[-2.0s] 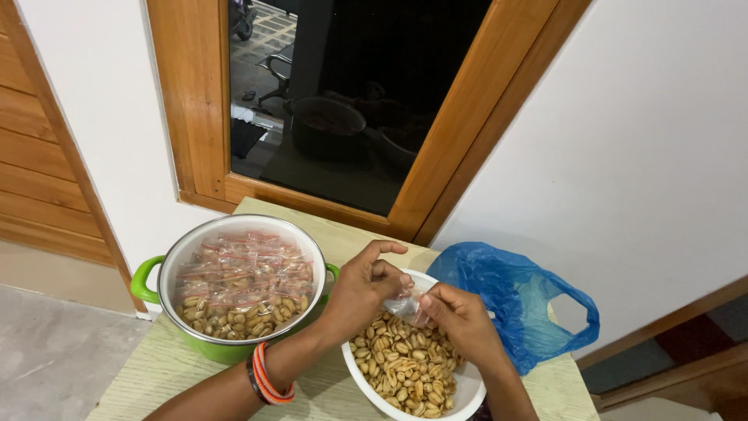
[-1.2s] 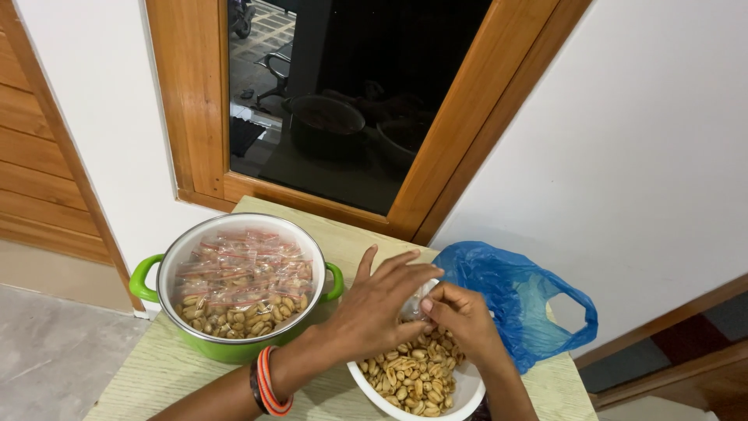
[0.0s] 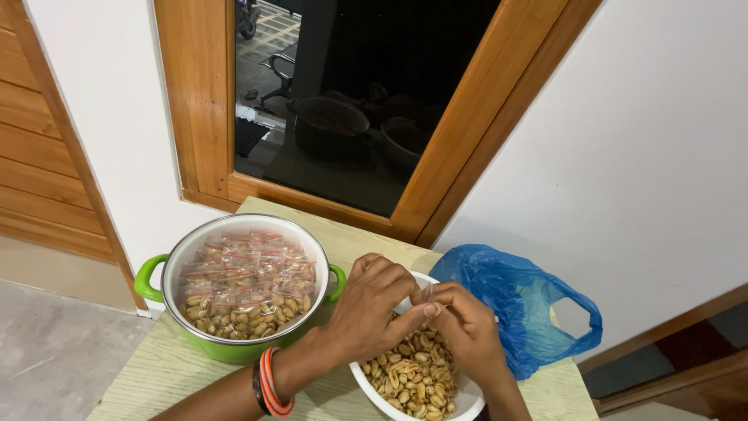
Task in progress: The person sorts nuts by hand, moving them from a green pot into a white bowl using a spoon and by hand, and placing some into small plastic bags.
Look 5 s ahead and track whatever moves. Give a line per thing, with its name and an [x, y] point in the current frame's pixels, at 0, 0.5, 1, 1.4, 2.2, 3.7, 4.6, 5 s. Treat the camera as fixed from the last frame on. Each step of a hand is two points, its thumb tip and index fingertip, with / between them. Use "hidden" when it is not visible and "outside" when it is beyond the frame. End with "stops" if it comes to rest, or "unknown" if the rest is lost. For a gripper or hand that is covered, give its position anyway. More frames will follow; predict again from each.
small clear plastic bag: [422, 297] [416, 305] [420, 305] [422, 302] [425, 303] [419, 312] [417, 315] [419, 304]
left hand: [433, 309]/[414, 304] [431, 310]/[416, 311] [424, 303]/[423, 304] [423, 299]/[425, 303] [418, 309]/[412, 311] [425, 328]/[444, 287] [429, 334]/[444, 285] [432, 330]/[441, 279]
right hand: [430, 305]/[421, 307] [426, 308]/[422, 310] [423, 314]/[430, 305] [430, 313]/[434, 304] [436, 301]/[435, 306] [429, 316]/[414, 314] [428, 314]/[422, 323] [453, 301]/[440, 295]

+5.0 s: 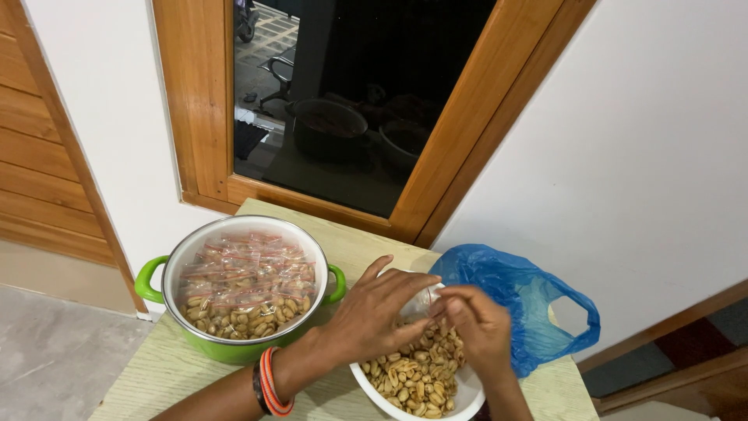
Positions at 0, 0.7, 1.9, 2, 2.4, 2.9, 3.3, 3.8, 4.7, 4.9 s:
small clear plastic bag: [418, 304] [398, 288] [403, 296] [402, 297] [403, 296] [403, 298] [411, 308] stops
metal spoon: hidden [443, 304] [452, 308] [453, 307] [463, 300] [470, 297] [500, 291] [482, 280] [490, 278] [512, 275]
left hand: [431, 329]/[440, 279] [421, 299]/[416, 257] [424, 314]/[424, 267] [424, 314]/[424, 268] [424, 315]/[423, 269] [426, 315]/[424, 269] [427, 328]/[432, 276] [423, 326]/[427, 272] [426, 319]/[432, 270] [426, 318]/[430, 271]
right hand: [452, 300]/[439, 295] [471, 294]/[477, 290] [475, 271]/[462, 291] [474, 271]/[462, 292] [493, 267]/[476, 284] [503, 265]/[487, 282] [550, 262]/[531, 275] [527, 245]/[507, 265] [544, 256]/[518, 265] [574, 261]/[545, 268]

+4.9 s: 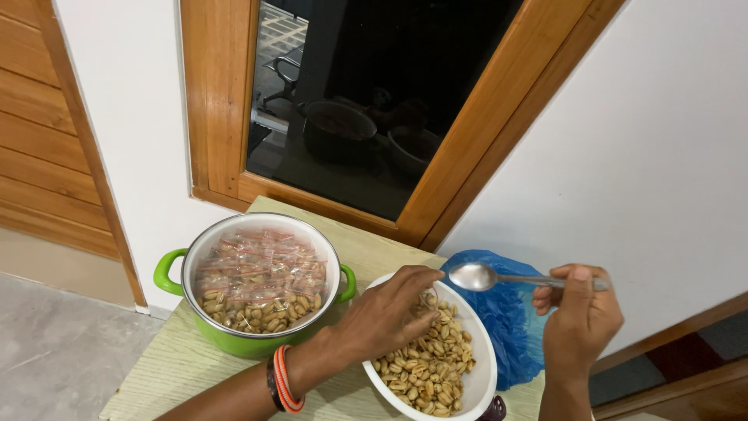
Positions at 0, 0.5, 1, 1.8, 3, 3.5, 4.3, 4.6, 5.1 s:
small clear plastic bag: [423, 303] [413, 291] [413, 293] [415, 295] [416, 297] [416, 295] [414, 298] [417, 299] [421, 307]
metal spoon: [521, 280] [462, 291] [453, 298] [494, 290] [496, 277] [498, 288] [436, 321] hidden hidden
left hand: [437, 318]/[441, 272] [429, 306]/[431, 263] [428, 307]/[430, 264] [427, 310]/[430, 259] [426, 314]/[432, 270] [425, 312]/[433, 268] [425, 317]/[439, 267] [434, 317]/[439, 266] [427, 309]/[436, 276]
right hand: [583, 268]/[554, 274] [499, 267]/[478, 280] [476, 276]/[461, 290] [541, 266]/[520, 280] [548, 252]/[526, 266] [551, 268]/[531, 278] [444, 309]/[422, 301] [432, 308]/[429, 312] [428, 301]/[434, 304]

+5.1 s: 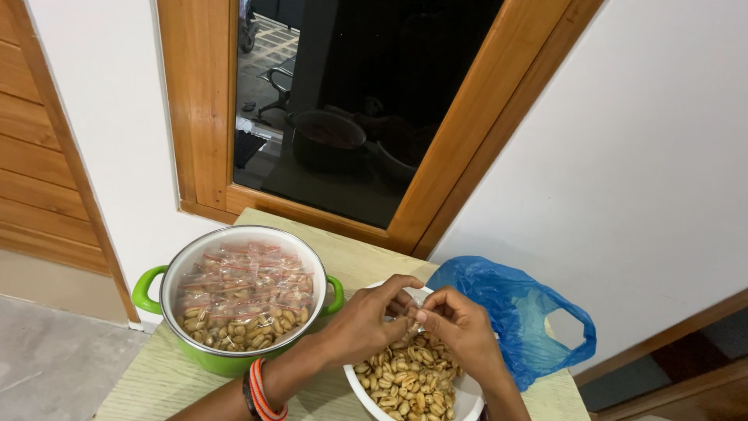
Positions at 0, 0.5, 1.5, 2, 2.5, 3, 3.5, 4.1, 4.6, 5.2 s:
small clear plastic bag: [410, 318] [414, 308] [416, 301] [414, 303] [411, 304] [412, 308] [412, 317] [414, 318] [414, 318] [410, 308]
left hand: [416, 320]/[424, 286] [419, 327]/[425, 282] [422, 324]/[424, 275] [412, 319]/[419, 272] [412, 314]/[417, 273] [412, 308]/[419, 278] [407, 308]/[418, 284] [408, 306]/[418, 288] [406, 306]/[416, 284] [419, 328]/[420, 272]
right hand: [418, 312]/[424, 314] [429, 303]/[426, 303] [419, 317]/[428, 283] [415, 319]/[425, 278] [415, 316]/[423, 279] [422, 311]/[427, 278] [427, 308]/[430, 286] [409, 324]/[414, 290] [418, 316]/[420, 286] [424, 309]/[429, 311]

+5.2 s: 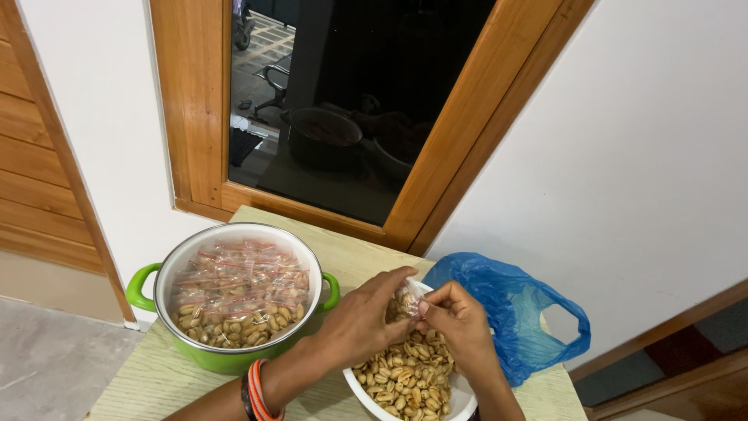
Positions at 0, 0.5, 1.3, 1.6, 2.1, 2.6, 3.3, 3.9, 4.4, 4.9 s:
metal spoon: [467, 330] [467, 330] [467, 330] [446, 326] [445, 304] [466, 301] [480, 300] [474, 300] [447, 308] [483, 295]
left hand: [415, 324]/[415, 268] [418, 314]/[419, 272] [410, 331]/[422, 275] [413, 326]/[417, 266] [411, 327]/[415, 269] [408, 325]/[415, 271] [406, 329]/[416, 272] [407, 310]/[402, 262] [407, 312]/[402, 262] [406, 317]/[406, 264]
right hand: [419, 305]/[425, 307] [423, 300]/[419, 290] [443, 301]/[437, 281] [468, 300]/[480, 298] [468, 287]/[465, 292] [493, 272]/[483, 286] [518, 284]/[505, 296] [516, 275]/[496, 290] [476, 274]/[462, 295] [529, 266]/[511, 282]

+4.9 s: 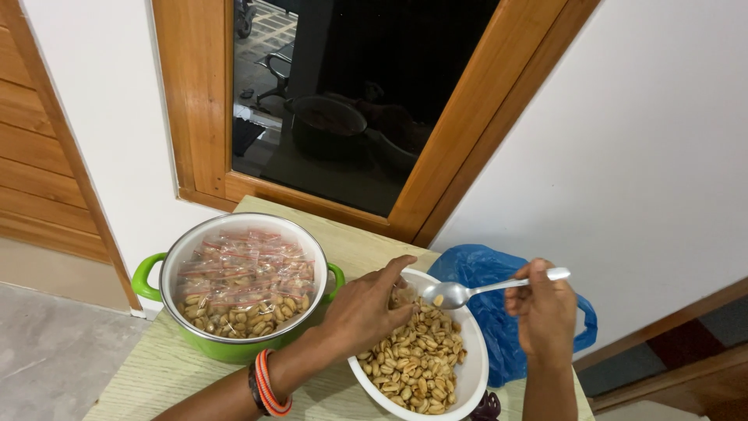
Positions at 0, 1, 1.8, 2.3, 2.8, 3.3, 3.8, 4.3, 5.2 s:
small clear plastic bag: [402, 298] [404, 301] [418, 300] [416, 303] [413, 302] [415, 307] [413, 305] stops
metal spoon: [491, 288] [446, 300] [446, 276] stops
left hand: [412, 309]/[412, 256] [419, 318]/[417, 258] [421, 319]/[422, 260] [408, 304]/[419, 275] [418, 319]/[424, 277] [417, 310]/[421, 284] [409, 322]/[423, 282] [410, 301]/[414, 272] [416, 306]/[415, 277]
right hand: [538, 259]/[519, 275] [479, 279]/[480, 301] [436, 290]/[434, 296] [424, 306]/[424, 286] [418, 308]/[418, 300] [416, 318]/[419, 304] [424, 303]/[422, 299] [422, 308]/[420, 301] [418, 310]/[418, 305]

